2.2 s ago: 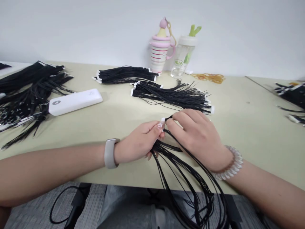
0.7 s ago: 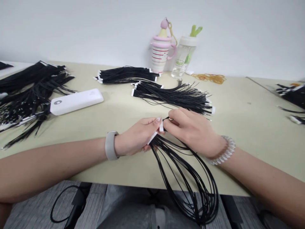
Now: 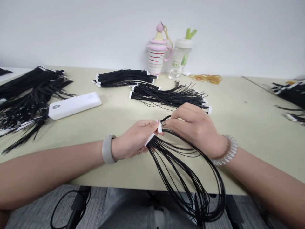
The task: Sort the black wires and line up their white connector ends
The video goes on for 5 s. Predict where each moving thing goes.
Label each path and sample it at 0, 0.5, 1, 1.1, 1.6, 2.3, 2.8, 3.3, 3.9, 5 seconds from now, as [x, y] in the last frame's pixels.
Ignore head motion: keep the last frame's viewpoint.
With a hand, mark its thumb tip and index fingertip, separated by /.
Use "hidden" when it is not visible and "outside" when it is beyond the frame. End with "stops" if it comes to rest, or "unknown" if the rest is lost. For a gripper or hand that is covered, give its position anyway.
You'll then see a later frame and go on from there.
black wire harness with white connectors: [187, 172] [187, 169] [184, 171] [183, 171] [186, 175] [187, 176] [189, 179] [189, 173] [191, 178] [187, 177]
left hand: [162, 120]/[161, 135] [163, 120]/[161, 135] [167, 125]/[155, 138] [166, 124]/[154, 136] [162, 126]/[155, 138] [162, 131]/[154, 143] [162, 133]/[153, 145] [160, 129]/[153, 141] [165, 132]/[159, 146] [162, 131]/[154, 147]
right hand: [168, 125]/[169, 127] [165, 133]/[173, 132] [167, 138]/[171, 140] [168, 138]/[171, 139] [167, 138]/[168, 135] [165, 138]/[171, 146] [166, 139]/[172, 149] [170, 139]/[171, 136] [173, 141]/[174, 145] [176, 139]/[174, 142]

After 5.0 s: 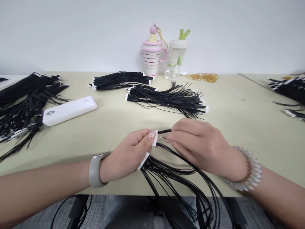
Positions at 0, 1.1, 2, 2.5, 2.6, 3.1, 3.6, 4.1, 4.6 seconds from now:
black wire harness with white connectors: [183, 181] [183, 182] [180, 179] [178, 182] [178, 182] [179, 183] [179, 185] [180, 184] [179, 188]
left hand: [157, 134]/[149, 150] [158, 140]/[151, 152] [161, 135]/[156, 151] [161, 135]/[158, 151] [159, 136]/[158, 151] [163, 139]/[158, 154] [163, 142]/[156, 156] [164, 142]/[156, 156] [165, 146]/[153, 159]
right hand: [171, 142]/[170, 144] [169, 141]/[171, 146] [174, 136]/[170, 130] [168, 140]/[170, 145] [169, 138]/[165, 143] [170, 137]/[170, 146] [170, 136]/[180, 143] [167, 137]/[176, 144] [167, 141]/[176, 147]

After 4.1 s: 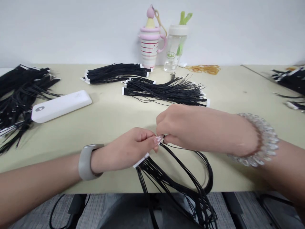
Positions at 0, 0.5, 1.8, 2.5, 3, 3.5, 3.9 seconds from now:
black wire harness with white connectors: [179, 183] [178, 187] [178, 184] [177, 185] [177, 186] [177, 186] [178, 174]
left hand: [163, 138]/[154, 153] [163, 143]/[150, 157] [161, 138]/[157, 152] [162, 139]/[156, 153] [161, 141]/[153, 155] [161, 140]/[153, 155] [159, 130]/[153, 145]
right hand: [166, 133]/[176, 140] [165, 138]/[175, 143] [170, 136]/[167, 143] [168, 135]/[175, 144] [169, 138]/[165, 146] [170, 138]/[169, 146] [172, 137]/[178, 136]

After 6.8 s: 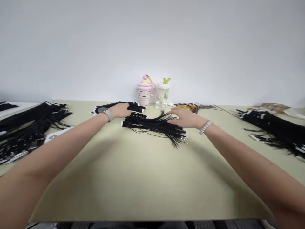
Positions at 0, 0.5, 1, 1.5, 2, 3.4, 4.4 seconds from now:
black wire harness with white connectors: hidden [135, 119] [137, 98] [147, 56] [184, 167] [173, 168] [167, 147]
left hand: [133, 113]/[133, 112] [129, 117]/[129, 115] [116, 78]/[117, 79] [88, 60]/[82, 36] [145, 135]/[144, 134] [135, 140]/[136, 146] [127, 130]/[123, 134]
right hand: [169, 122]/[167, 115] [138, 131]/[141, 129] unknown

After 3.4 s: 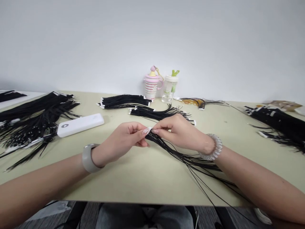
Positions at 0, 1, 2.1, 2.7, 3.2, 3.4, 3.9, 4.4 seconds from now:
black wire harness with white connectors: [188, 159] [179, 140] [164, 120] [156, 117] [215, 82] [227, 85] [165, 152] [163, 161]
left hand: [150, 131]/[149, 137] [140, 121]/[136, 125] [133, 106]/[132, 110] [128, 96]/[125, 92] [131, 89]/[133, 84] [132, 75]/[136, 78] [145, 128]/[143, 132] [143, 122]/[143, 136]
right hand: [156, 131]/[153, 136] [213, 112]/[212, 116] unknown

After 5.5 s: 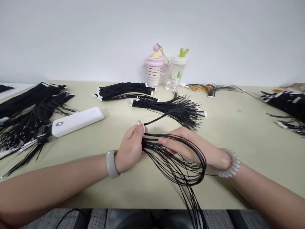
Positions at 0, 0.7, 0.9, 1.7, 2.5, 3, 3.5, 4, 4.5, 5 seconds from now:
black wire harness with white connectors: [177, 162] [179, 174] [179, 173] [179, 160] [181, 171] [181, 175] [182, 179] [175, 154] [175, 160] [180, 171]
left hand: [144, 121]/[146, 137] [148, 128]/[152, 144] [149, 127]/[151, 143] [148, 125]/[151, 136] [151, 129]/[153, 142] [154, 131]/[152, 146] [156, 133]/[155, 147] [149, 123]/[149, 135] [147, 123]/[150, 133] [151, 126]/[154, 138]
right hand: [162, 142]/[171, 156] [154, 151]/[159, 156] [162, 151]/[165, 155] [275, 76]/[264, 64] [167, 134]/[165, 130] [167, 133]/[165, 137] [168, 135]/[165, 138] [180, 127]/[195, 129] [172, 151]/[187, 166] [160, 146]/[164, 154]

